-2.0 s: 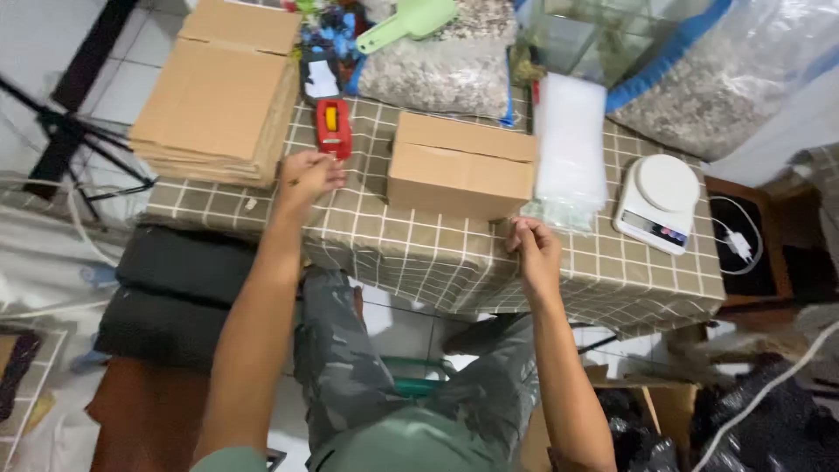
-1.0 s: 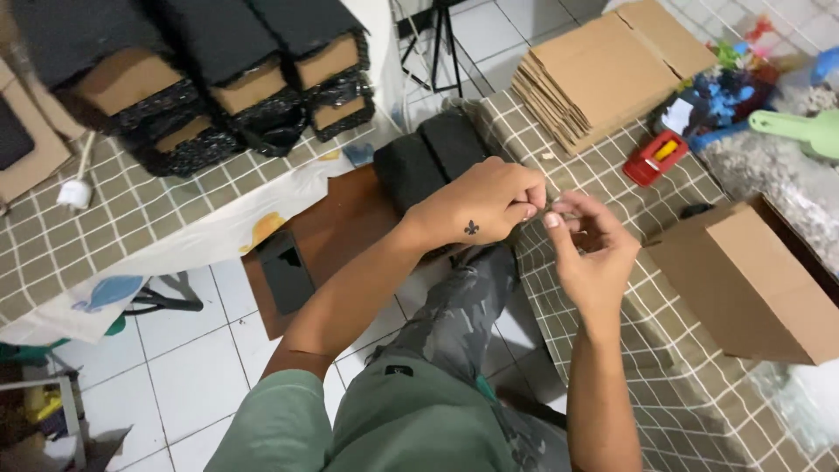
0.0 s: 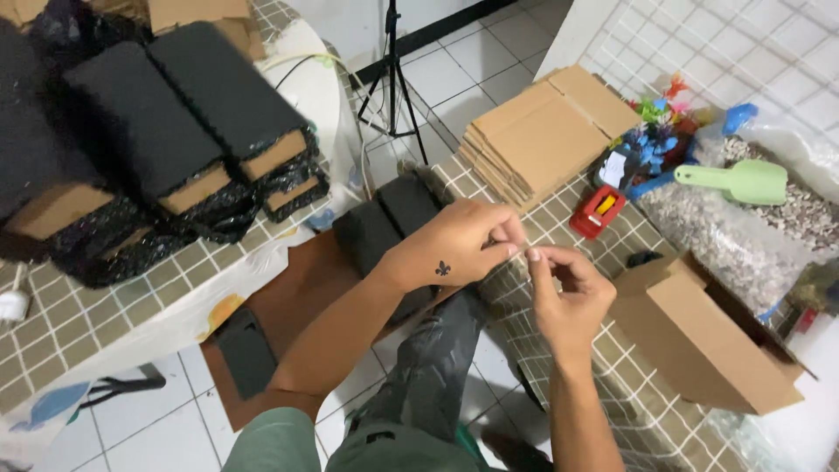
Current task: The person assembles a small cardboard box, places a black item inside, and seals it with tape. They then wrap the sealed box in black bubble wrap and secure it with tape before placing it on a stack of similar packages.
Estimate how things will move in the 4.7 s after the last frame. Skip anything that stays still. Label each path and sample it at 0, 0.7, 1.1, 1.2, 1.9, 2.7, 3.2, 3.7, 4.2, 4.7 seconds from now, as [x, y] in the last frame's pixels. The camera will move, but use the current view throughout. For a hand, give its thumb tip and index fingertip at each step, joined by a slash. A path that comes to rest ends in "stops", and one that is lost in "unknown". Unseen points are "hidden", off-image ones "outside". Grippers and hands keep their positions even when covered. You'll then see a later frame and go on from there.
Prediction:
small cardboard box: [701, 334] [701, 334] [701, 334] [701, 334] [698, 317] [701, 319] stops
piece of clear tape: [527, 249] [529, 231] [629, 286] [652, 299] [796, 377] [784, 377] [780, 375] [777, 373] [778, 373] [786, 376]
left hand: [515, 245]/[518, 245] [515, 227]/[535, 204] [648, 288]/[649, 267] [707, 320]/[709, 307] [763, 359]/[773, 347] [763, 375]/[788, 351] [765, 375]/[787, 352] [762, 374]/[789, 365] [760, 370]/[786, 355] [767, 374]/[789, 370]
right hand: [533, 249]/[535, 247] [535, 236]/[536, 237] [838, 357]/[803, 369] outside [811, 380]/[794, 382] [800, 378]/[781, 383] [789, 374]/[774, 381] [784, 376]/[771, 383] stops

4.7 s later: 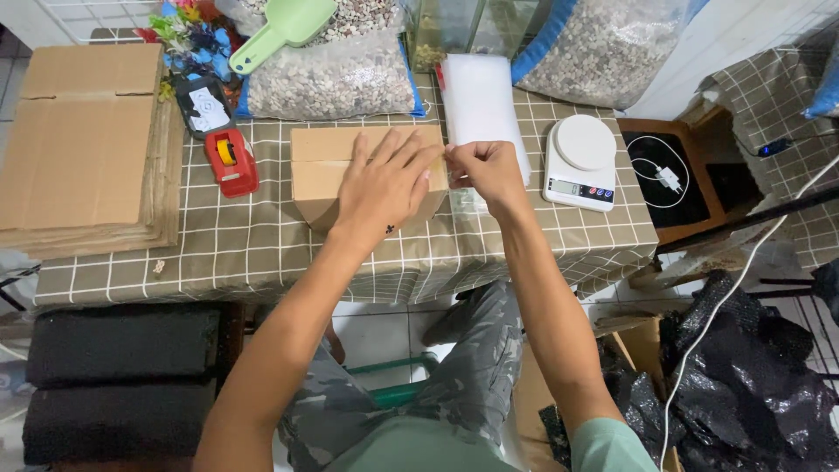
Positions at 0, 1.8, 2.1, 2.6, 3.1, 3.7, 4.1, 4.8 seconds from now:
left hand: [426, 172]/[438, 149] [97, 38]/outside outside outside outside [271, 204]/[246, 172] [312, 218]/[315, 186] [416, 231]/[416, 198]

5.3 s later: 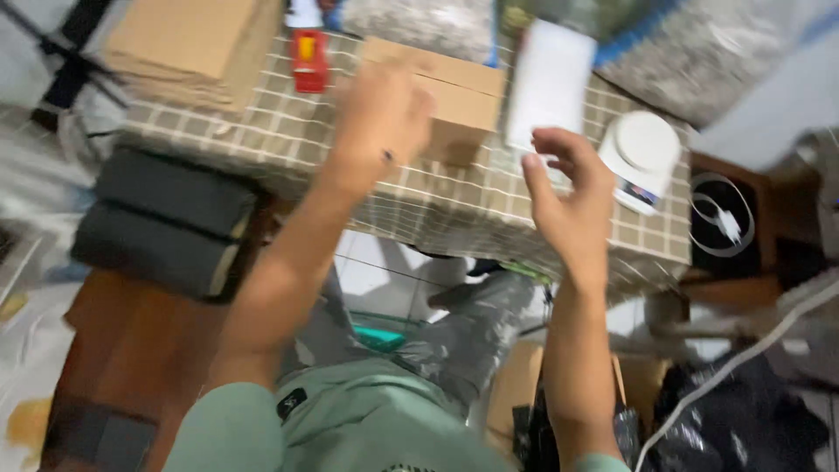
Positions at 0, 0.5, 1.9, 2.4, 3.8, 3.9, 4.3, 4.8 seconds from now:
small cardboard box: [435, 100] [435, 100] [413, 99] [414, 97] [410, 83] stops
piece of clear tape: hidden hidden hidden hidden [361, 125] [360, 125] [369, 103] [316, 74]
left hand: [418, 94]/[431, 69] [332, 47]/[336, 27] [307, 62]/[307, 73] [315, 83]/[315, 88] [347, 121]/[352, 133] [348, 122]/[356, 130] [350, 104]/[369, 105] [311, 72]/[320, 79]
right hand: [530, 157]/[534, 138] [514, 108]/[530, 84] [436, 92]/[462, 66] [438, 88]/[462, 63] [370, 132]/[372, 121] [369, 128]/[370, 124] [379, 102]/[377, 106] [372, 82]/[386, 41]

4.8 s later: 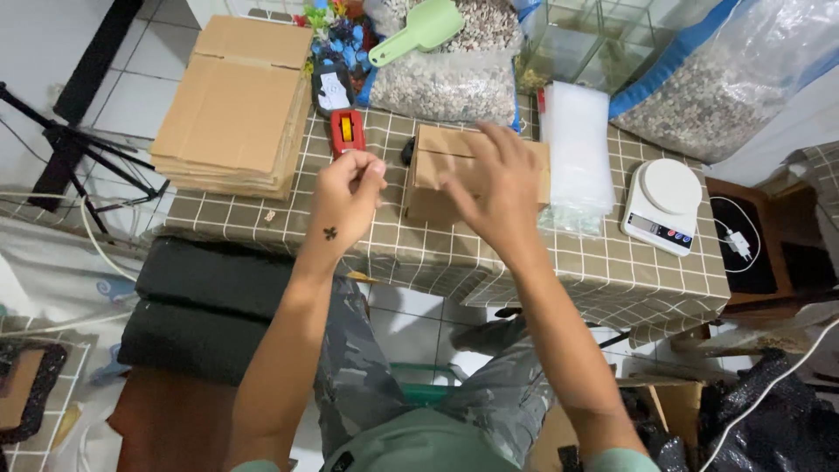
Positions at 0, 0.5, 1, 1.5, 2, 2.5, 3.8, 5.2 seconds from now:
small cardboard box: [477, 173] [478, 171] [478, 171] [481, 172] [482, 172] [479, 173] [481, 172] [478, 203]
piece of clear tape: [385, 165] [403, 152] [415, 148] [416, 147] [418, 148] [422, 150] hidden hidden
left hand: [383, 165]/[388, 168] [398, 151]/[403, 158] [412, 146]/[411, 155] [411, 147]/[412, 157] [414, 150]/[412, 157] [416, 150]/[411, 164] [432, 179]/[414, 159] [396, 184]/[395, 159]
right hand: [445, 171]/[459, 135] [428, 196]/[429, 154] [428, 194]/[433, 153] [428, 193]/[433, 154] [428, 194]/[432, 155] [428, 194]/[431, 155] [431, 196]/[432, 156] [578, 223]/[556, 205]

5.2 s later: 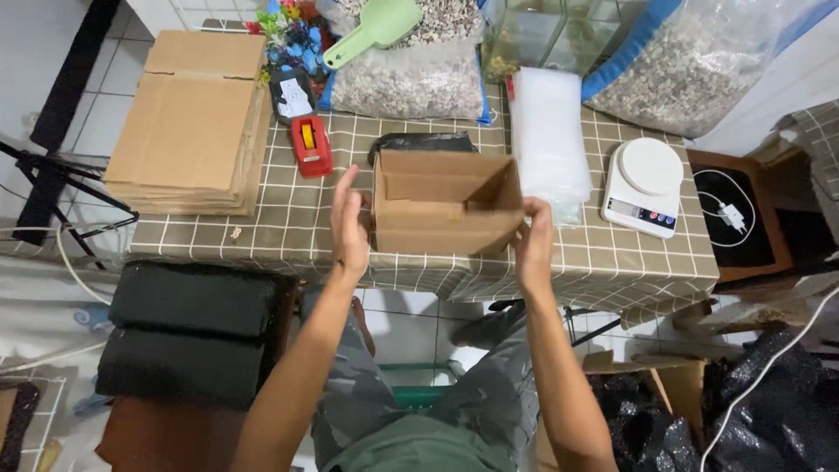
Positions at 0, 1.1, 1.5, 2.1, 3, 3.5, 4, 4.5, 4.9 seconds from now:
small cardboard box: [446, 202] [447, 198] [449, 210] [449, 209] [446, 207] [439, 186] [435, 190] [423, 193] [426, 189]
black wrapped item: [422, 143] [431, 91] [481, 188] [461, 217] hidden hidden hidden hidden hidden
left hand: [352, 192]/[353, 165] [407, 110]/[406, 104] [452, 178]/[438, 196] [453, 202]/[437, 186] [407, 209]/[361, 149] [400, 183]/[397, 165] [381, 172]/[380, 141] [377, 182]/[380, 151] [372, 175]/[380, 136]
right hand: [547, 216]/[526, 197] [486, 233]/[491, 225] [490, 237]/[495, 232] [488, 239]/[494, 230] [489, 212]/[549, 160] [482, 184]/[488, 173] [483, 183]/[504, 147] [478, 190]/[476, 161] [481, 186]/[479, 156]

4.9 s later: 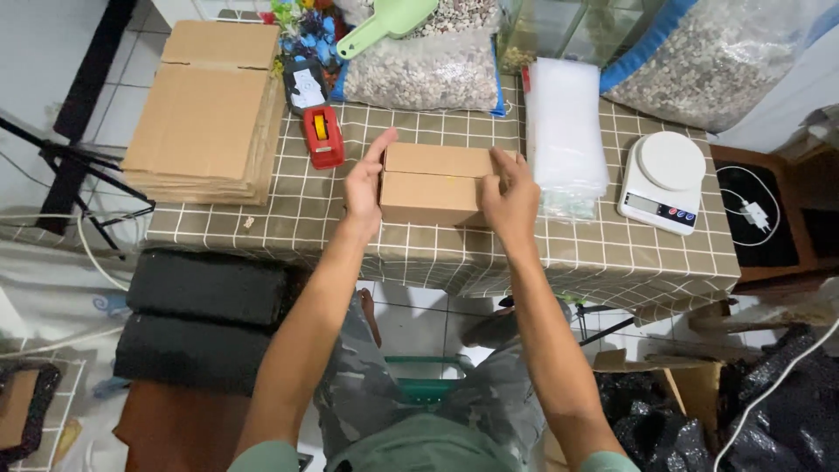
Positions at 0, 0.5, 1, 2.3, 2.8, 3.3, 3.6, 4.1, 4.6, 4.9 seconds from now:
piece of clear tape: hidden hidden hidden hidden hidden [373, 181] [389, 176] stops
left hand: [384, 168]/[394, 129] [386, 170]/[393, 133] [391, 167]/[380, 132] [326, 156]/[328, 155] [334, 166]/[342, 170] [367, 181]/[372, 182] [378, 170]/[397, 163] [375, 170]/[393, 158] [379, 174]/[392, 160] [380, 175]/[391, 160]
right hand: [494, 181]/[493, 151] [478, 170]/[483, 153] stops

